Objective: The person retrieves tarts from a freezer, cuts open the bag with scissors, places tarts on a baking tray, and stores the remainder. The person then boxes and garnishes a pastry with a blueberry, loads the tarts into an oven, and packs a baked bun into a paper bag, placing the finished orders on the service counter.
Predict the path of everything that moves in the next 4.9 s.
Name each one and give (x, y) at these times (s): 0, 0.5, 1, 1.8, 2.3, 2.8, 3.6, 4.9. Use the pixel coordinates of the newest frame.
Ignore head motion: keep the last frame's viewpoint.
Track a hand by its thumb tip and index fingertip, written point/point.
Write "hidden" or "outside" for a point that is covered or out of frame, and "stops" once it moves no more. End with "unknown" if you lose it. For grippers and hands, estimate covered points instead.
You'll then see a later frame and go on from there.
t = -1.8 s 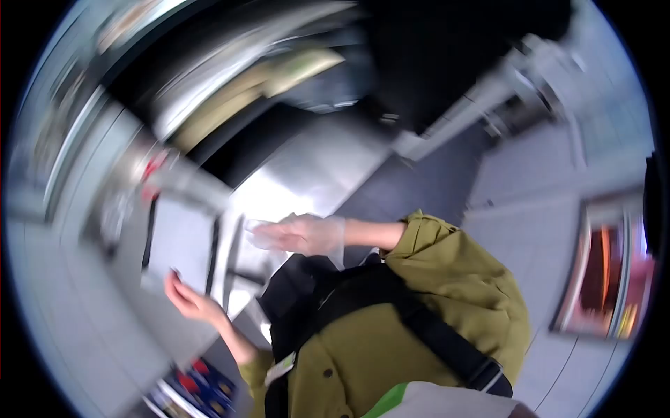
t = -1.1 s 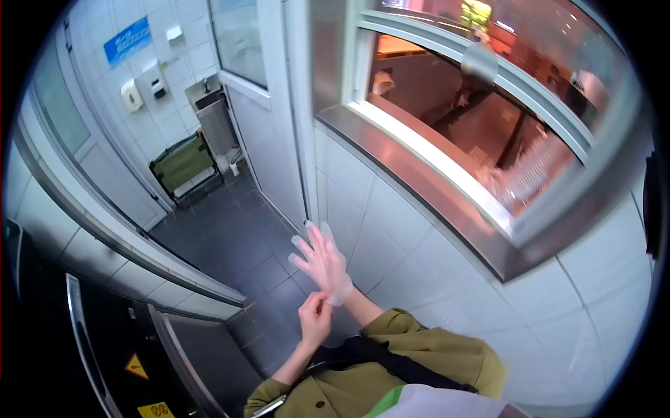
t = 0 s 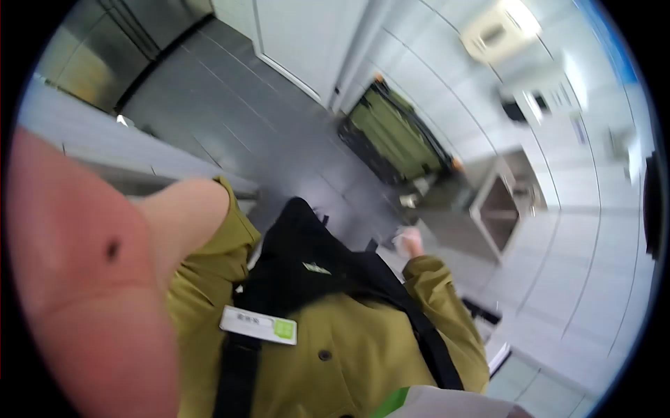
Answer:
stainless steel freezer door: (103, 65) (103, 65) (103, 65) (99, 57) (103, 64) (96, 96) (107, 59) (127, 47)
stainless steel freezer door: (173, 19) (173, 19) (173, 19) (173, 19) (166, 9) (170, 12) outside outside
right hand: (396, 234)/(397, 232) (304, 58)/(308, 63) (214, 14)/(215, 15) (199, 8)/(201, 9) (116, 16)/(118, 15) (125, 18)/(125, 18) outside (141, 10)/(141, 11)

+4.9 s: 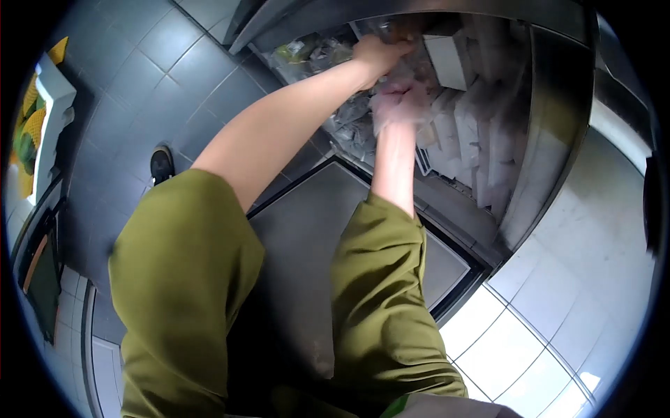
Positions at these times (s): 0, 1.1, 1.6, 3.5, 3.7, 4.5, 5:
clear plastic package of tarts: (398, 57) (257, 152) (159, 229) hidden hidden hidden hidden
left hand: (408, 47)/(392, 47) (235, 182)/(236, 151) (110, 282)/(116, 241) unknown
right hand: (407, 73)/(405, 66) (420, 82)/(410, 70) (300, 176)/(285, 154) unknown

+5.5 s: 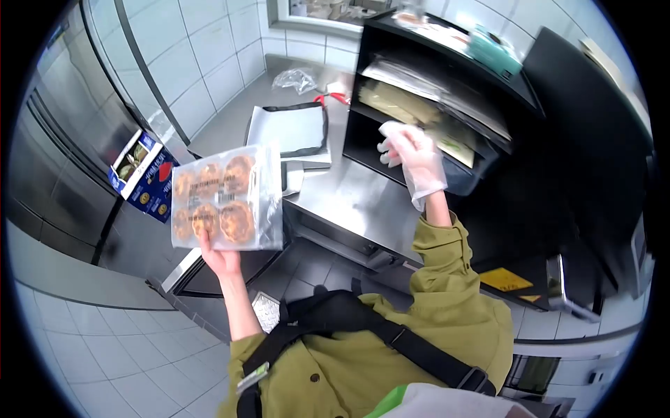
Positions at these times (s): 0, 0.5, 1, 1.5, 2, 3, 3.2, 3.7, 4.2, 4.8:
clear plastic package of tarts: (225, 199) (200, 166) (205, 156) (197, 146) (189, 135) (191, 124) (196, 121) (205, 118) (208, 121) (246, 82)
red-handled scissors: (330, 97) (330, 97) (339, 108) (266, 115) (224, 152) (237, 150) (245, 143) (259, 144) (266, 131) (310, 92)
browned egg tart: (240, 172) (219, 149) (216, 138) (208, 125) (198, 110) (209, 100) (215, 96) (227, 92) (239, 99) (280, 66)
browned egg tart: (238, 222) (214, 169) (213, 155) (211, 145) (209, 134) (213, 132) (218, 129) (228, 128) (235, 136) (279, 99)
left hand: (203, 231)/(207, 215) (188, 181)/(191, 175) (190, 171)/(196, 165) unknown
right hand: (393, 134)/(386, 136) (337, 112)/(342, 113) (343, 110)/(351, 109) (279, 109)/(276, 120) (225, 148)/(231, 161) (235, 138)/(234, 162) (243, 128)/(243, 154) (251, 127)/(249, 147) (254, 114)/(254, 135) (301, 78)/(300, 93)

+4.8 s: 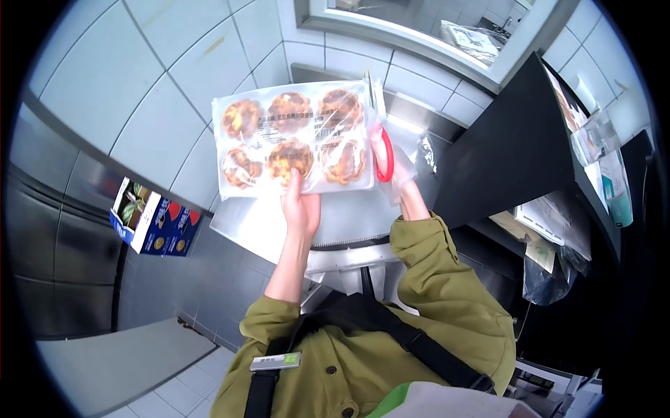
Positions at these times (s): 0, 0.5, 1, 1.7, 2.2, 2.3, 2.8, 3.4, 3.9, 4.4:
clear plastic package of tarts: (293, 138) (319, 105) (291, 146) (235, 228) (243, 209) (241, 208) (240, 207) (247, 194) stops
red-handled scissors: (380, 144) (418, 152) (425, 165) stops
browned egg tart: (340, 110) (348, 96) (320, 123) (257, 194) (265, 172) (265, 173) (263, 174) (279, 151) (273, 149) (272, 149)
browned egg tart: (343, 161) (355, 124) (320, 160) (258, 223) (269, 195) (267, 195) (265, 193) (281, 164) (276, 163) (276, 163)
left hand: (293, 169)/(294, 153) (298, 126)/(305, 116) (267, 174)/(276, 160) (231, 250)/(235, 236) (217, 259)/(224, 252) (219, 257)/(226, 252) (212, 239)/(214, 245) (210, 239)/(213, 244) (202, 227)/(196, 223) (248, 145)/(268, 143)
right hand: (373, 130)/(364, 142) (418, 145)/(424, 155) (373, 140)/(372, 134) (270, 196)/(274, 199) (285, 171)/(288, 172) (279, 167)/(282, 169) (274, 168)/(277, 171) (286, 147)/(290, 147) (269, 154)/(271, 142) (260, 154)/(267, 137)

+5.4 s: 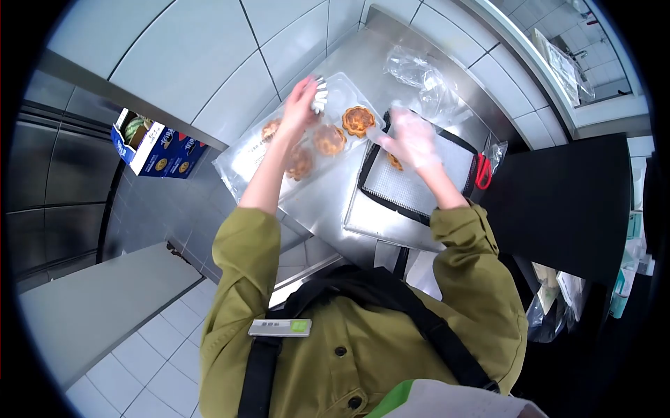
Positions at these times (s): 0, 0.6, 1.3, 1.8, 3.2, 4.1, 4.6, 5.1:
clear plastic package of tarts: (298, 144) (298, 144) (298, 144) (298, 144) (298, 144) (289, 145) (282, 164) (252, 255)
browned egg tart: (358, 121) (356, 118) (371, 121) (378, 128) (440, 165) stops
white fluted tart cup: (318, 95) (362, 77) (341, 183) (337, 187) stops
white fluted tart cup: hidden hidden (360, 126) (363, 131) (409, 186) (360, 77) stops
left hand: (313, 83)/(317, 80) (349, 58)/(365, 66) (334, 182)/(323, 175) (357, 113)/(369, 116) (390, 167)/(396, 164) (283, 191)/(292, 190) (270, 178)/(277, 166) (264, 269)/(265, 250)
right hand: (377, 134)/(398, 118) (355, 127)/(362, 116) (365, 133)/(378, 107) (368, 147)/(391, 110) (423, 182)/(419, 178) (357, 104)/(364, 102) (342, 139)/(343, 139) (324, 260)/(317, 257)

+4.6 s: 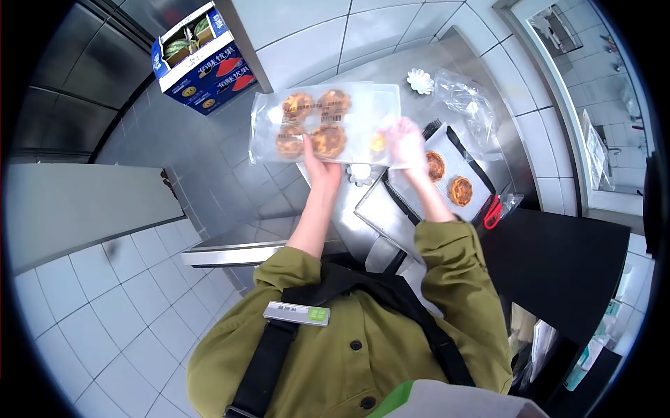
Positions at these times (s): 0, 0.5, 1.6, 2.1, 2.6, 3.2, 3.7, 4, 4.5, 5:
clear plastic package of tarts: (327, 125) (273, 187) outside outside outside (524, 396) (548, 331) (558, 311) (569, 313) (573, 310)
stainless steel freezer door: hidden hidden hidden hidden (566, 295) (566, 295) (566, 295) (565, 300) (539, 332) (517, 336)
left hand: (306, 135)/(316, 127) (272, 216)/(280, 198) outside outside outside (520, 398)/(521, 393) (546, 341)/(546, 336) (560, 324)/(558, 317) (573, 318)/(573, 313) (572, 312)/(576, 308)
right hand: (388, 127)/(388, 128) (344, 226)/(337, 221) outside outside outside (521, 399)/(520, 395) (582, 315)/(581, 313) (586, 303)/(588, 300) (559, 344)/(558, 347) (533, 356)/(532, 359)

